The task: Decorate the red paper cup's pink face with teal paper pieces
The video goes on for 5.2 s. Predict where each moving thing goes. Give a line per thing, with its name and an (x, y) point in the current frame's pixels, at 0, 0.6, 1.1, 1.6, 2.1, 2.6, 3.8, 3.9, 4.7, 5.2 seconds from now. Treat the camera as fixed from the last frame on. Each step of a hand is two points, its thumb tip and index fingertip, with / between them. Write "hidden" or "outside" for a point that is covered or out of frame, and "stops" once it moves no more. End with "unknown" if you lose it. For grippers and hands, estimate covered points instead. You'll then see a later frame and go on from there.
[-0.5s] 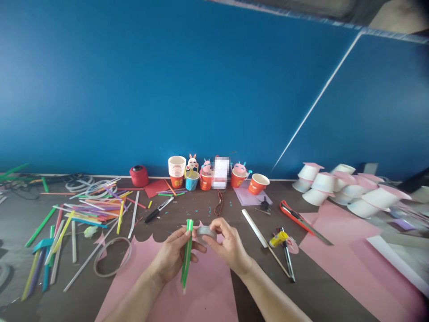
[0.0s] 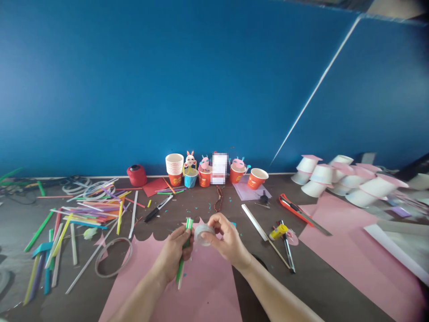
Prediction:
small clear tape roll: (204, 234) (206, 230) (204, 229) (199, 227) (197, 227) (196, 225) (201, 227) (200, 227) (200, 229) (198, 231)
left hand: (193, 229)/(193, 235) (195, 229)/(191, 239) (197, 233)/(192, 239) (192, 228)/(187, 237) (191, 226)/(189, 237) (197, 231)/(194, 235) (199, 233)/(201, 230) (198, 232)/(201, 229) (196, 233)/(193, 236) (194, 233)/(192, 238)
right hand: (204, 235)/(210, 228) (209, 220)/(214, 220) (206, 222)/(213, 226) (207, 221)/(209, 227) (201, 238)/(196, 232) (203, 236)/(203, 233) (204, 237)/(201, 218) (204, 238)/(200, 219) (202, 238)/(199, 225) (200, 241)/(198, 228)

